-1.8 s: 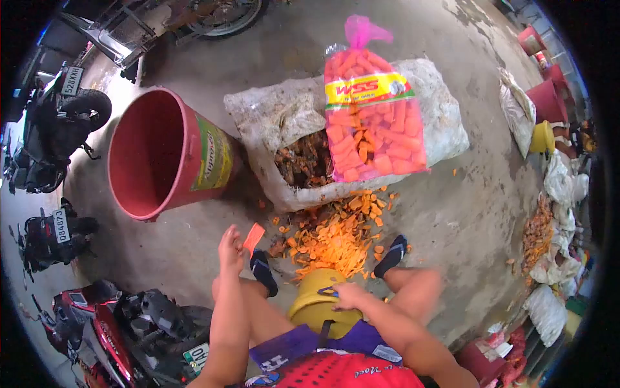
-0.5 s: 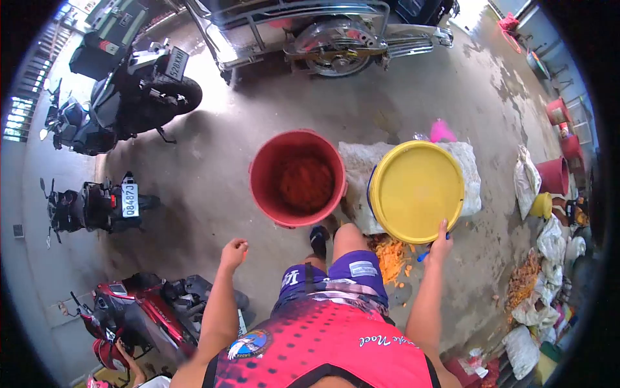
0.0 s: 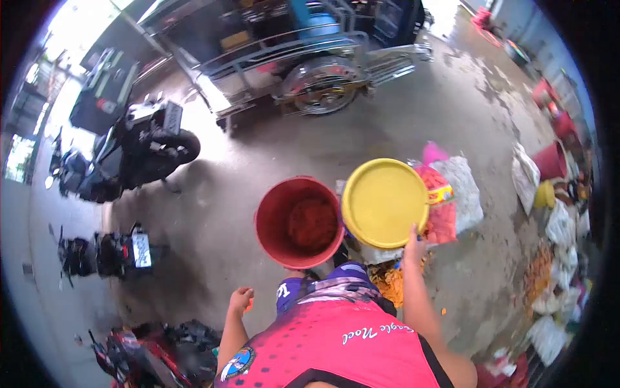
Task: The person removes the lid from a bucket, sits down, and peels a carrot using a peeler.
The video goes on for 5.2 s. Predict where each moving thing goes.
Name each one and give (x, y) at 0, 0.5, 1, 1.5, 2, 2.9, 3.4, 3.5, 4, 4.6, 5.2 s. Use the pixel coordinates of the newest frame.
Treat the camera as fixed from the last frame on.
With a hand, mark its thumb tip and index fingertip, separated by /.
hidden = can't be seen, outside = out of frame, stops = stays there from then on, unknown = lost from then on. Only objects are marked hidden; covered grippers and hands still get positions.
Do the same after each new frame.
yellow lidded bucket: (385, 204) (344, 217) (267, 229) (256, 223) (247, 192) (235, 188) (238, 189) stops
large red bucket: (299, 222) (299, 222) (311, 228) (326, 235) (311, 229) (299, 228) stops
orange-red peeler: (249, 305) (213, 277) hidden hidden hidden hidden hidden hidden hidden hidden hidden
blue-handled knife: (418, 239) (372, 262) (309, 265) (314, 269) (302, 261) (237, 233) (246, 216) (246, 214) (247, 217) (252, 217) (253, 217)
left hand: (252, 290)/(251, 290) (224, 260)/(226, 264) (233, 216)/(240, 212) (215, 212)/(223, 213) (217, 176)/(219, 177) (224, 163)/(227, 164) (230, 163)/(234, 160) stops
right hand: (414, 224)/(410, 230) (369, 247)/(374, 256) (295, 252)/(309, 259) (304, 258)/(304, 257) (293, 248)/(293, 253) (233, 224)/(233, 231) (242, 212)/(246, 218) (241, 211)/(244, 217) (241, 211)/(243, 219) (246, 212)/(248, 219) (248, 212)/(249, 219)

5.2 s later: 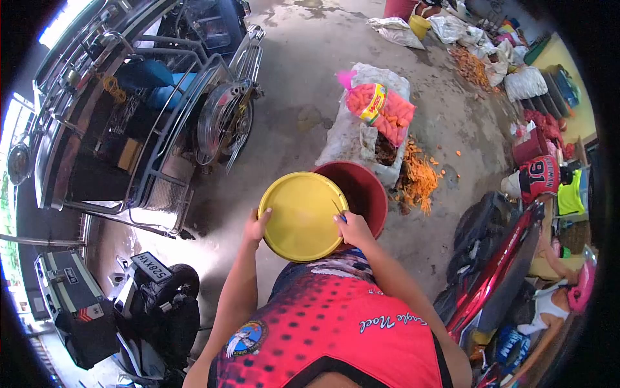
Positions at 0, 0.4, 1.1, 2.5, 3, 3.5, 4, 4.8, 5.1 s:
yellow lidded bucket: (303, 216) (303, 218) (304, 219) (304, 220) (303, 219) (303, 219) (304, 219) (302, 221) (324, 226)
blue-handled knife: (342, 216) (343, 220) (343, 220) (343, 222) (344, 220) (343, 222) (343, 221) (348, 228) (398, 244)
left hand: (270, 209)/(266, 209) (270, 210)/(267, 210) (269, 213)/(267, 211) (270, 212)/(266, 210) (270, 212)/(267, 212) (269, 211)/(266, 211) (270, 211)/(268, 210) (267, 213)/(264, 215) (285, 215)/(275, 216)
right hand: (336, 217)/(339, 224) (336, 220)/(339, 226) (337, 220)/(340, 228) (337, 221)/(340, 228) (338, 220)/(341, 227) (338, 220)/(339, 227) (338, 219)/(339, 226) (342, 228)/(341, 231) (394, 239)/(387, 243)

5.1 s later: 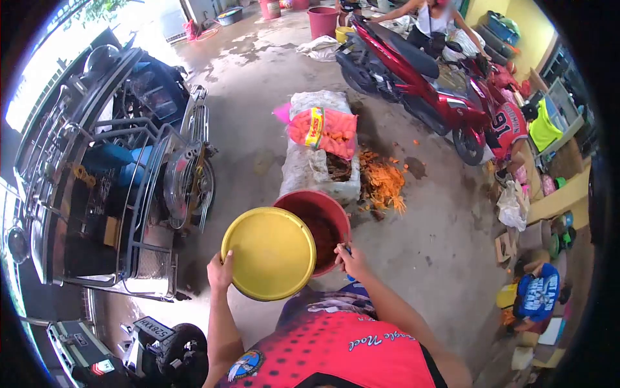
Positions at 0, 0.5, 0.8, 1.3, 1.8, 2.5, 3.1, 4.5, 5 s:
yellow lidded bucket: (268, 253) (392, 236) (424, 216) (423, 175) (403, 183) (413, 199) (408, 198) stops
orange-red peeler: hidden hidden hidden hidden (383, 189) (368, 185) (400, 164) (385, 132) (386, 134)
blue-handled knife: (347, 249) (467, 246) (470, 202) (451, 145) (404, 154) (407, 187) (402, 150) (382, 129) (384, 129)
left hand: (231, 252)/(226, 255) (382, 223)/(369, 218) (424, 191)/(410, 188) (406, 155)/(394, 157) (376, 186)/(374, 191) (362, 182)/(360, 184) (390, 165)/(389, 164) (331, 133)/(326, 136) (371, 146)/(367, 146)
right hand: (339, 246)/(336, 252) (460, 242)/(457, 247) (461, 203)/(461, 201) (443, 147)/(444, 148) (407, 160)/(403, 154) (414, 186)/(409, 186) (403, 154)/(398, 153) (385, 128)/(381, 128) (386, 130)/(383, 130)

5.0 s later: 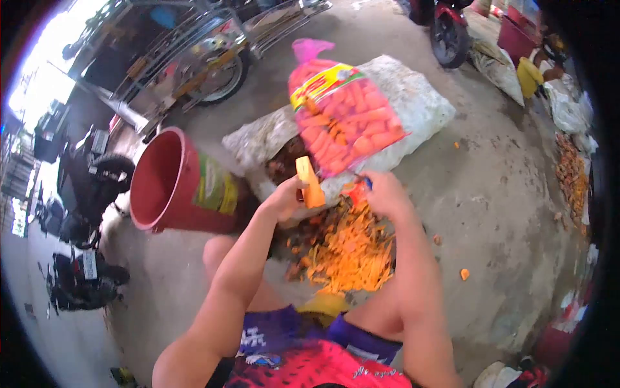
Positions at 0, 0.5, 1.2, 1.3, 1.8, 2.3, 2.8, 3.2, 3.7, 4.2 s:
orange-red peeler: (356, 193) (296, 257) (296, 255) (296, 254) (329, 214) (306, 235) (300, 246) (311, 232) (312, 232) (297, 258)
blue-handled knife: (366, 181) (303, 246) (310, 243) (310, 242) (347, 207) (323, 227) (316, 237) (330, 224) (332, 224) (310, 252)
short thick carrot: (310, 182) (284, 242) (288, 248) (289, 249) (286, 260) (284, 248) (284, 253) stops
left hand: (305, 180)/(311, 175) (290, 248)/(287, 241) (282, 235)/(289, 223) (284, 236)/(293, 226) (282, 244)/(294, 235) (279, 234)/(291, 227) (280, 235)/(294, 232) (281, 238)/(295, 241) stops
right hand: (366, 185)/(361, 180) (302, 250)/(303, 242) (294, 260)/(300, 244) (295, 260)/(300, 244) (328, 218)/(337, 206) (303, 240)/(312, 224) (298, 250)/(303, 236) (312, 234)/(319, 221) (312, 234)/(319, 221) (294, 265)/(299, 252)

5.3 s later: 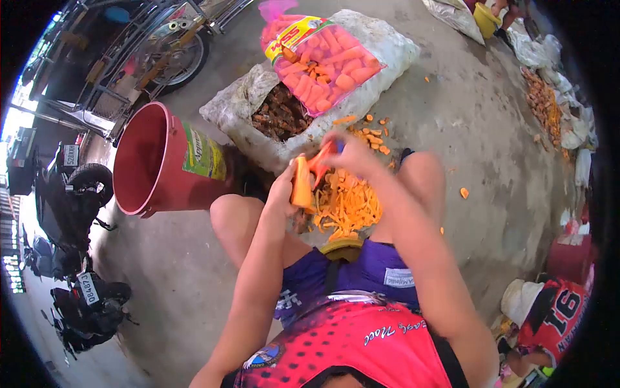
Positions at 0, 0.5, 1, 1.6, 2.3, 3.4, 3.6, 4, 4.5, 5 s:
orange-red peeler: (322, 160) (318, 176) (328, 149) (324, 176) (331, 177) (338, 182) (327, 185) (323, 183) (346, 169) (365, 120)
blue-handled knife: (339, 145) (331, 163) (345, 135) (324, 164) (335, 158) (335, 162) (331, 170) (327, 168) (358, 152) (372, 106)
short thick carrot: (301, 182) (301, 183) (302, 189) (301, 185) (295, 180) (314, 181) (303, 174) (300, 172) (200, 164) hidden
left hand: (293, 160)/(307, 156) (292, 155)/(306, 152) (296, 163)/(312, 166) (306, 172)/(308, 171) (263, 154)/(298, 152) (323, 186)/(313, 172) (314, 179)/(301, 168) (305, 173)/(305, 170) (188, 154)/(200, 153) (280, 100)/(283, 99)
right hand: (322, 163)/(326, 147) (317, 182)/(317, 164) (326, 151)/(332, 137) (329, 169)/(329, 161) (338, 170)/(338, 163) (344, 173)/(343, 168) (335, 177)/(332, 170) (332, 175)/(328, 166) (357, 156)/(353, 148) (374, 108)/(370, 102)

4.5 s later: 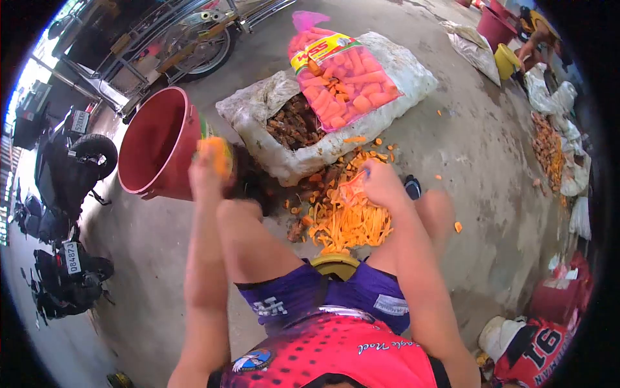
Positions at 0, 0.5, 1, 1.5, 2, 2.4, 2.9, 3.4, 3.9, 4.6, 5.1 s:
orange-red peeler: (353, 187) (378, 144) (380, 121) (375, 124) (365, 138) (332, 173) (340, 182) (333, 182) (332, 177) (354, 146) (359, 142)
blue-handled knife: (366, 173) (386, 132) (385, 114) (380, 115) (371, 124) (338, 158) (358, 171) (349, 171) (350, 167) (372, 144) (375, 138)
long tapered carrot: hidden hidden hidden hidden (318, 107) (319, 168) (311, 176) (312, 180) (309, 180) (315, 184) (314, 188)
left hand: (205, 145)/(215, 147) (301, 111)/(303, 110) (323, 85)/(322, 84) (323, 88)/(322, 87) (320, 124)/(310, 115) (317, 184)/(311, 168) (306, 162)/(306, 150) (310, 166)/(310, 152) (307, 167)/(311, 157) (310, 167)/(321, 161) (309, 168)/(324, 176)
right hand: (365, 177)/(363, 169) (388, 134)/(385, 128) (388, 117)/(385, 112) (383, 118)/(380, 113) (371, 128)/(369, 121) (346, 165)/(342, 158) (339, 187)/(344, 172) (332, 190)/(334, 173) (334, 176)/(338, 163) (350, 150)/(360, 136) (354, 145)/(365, 135)

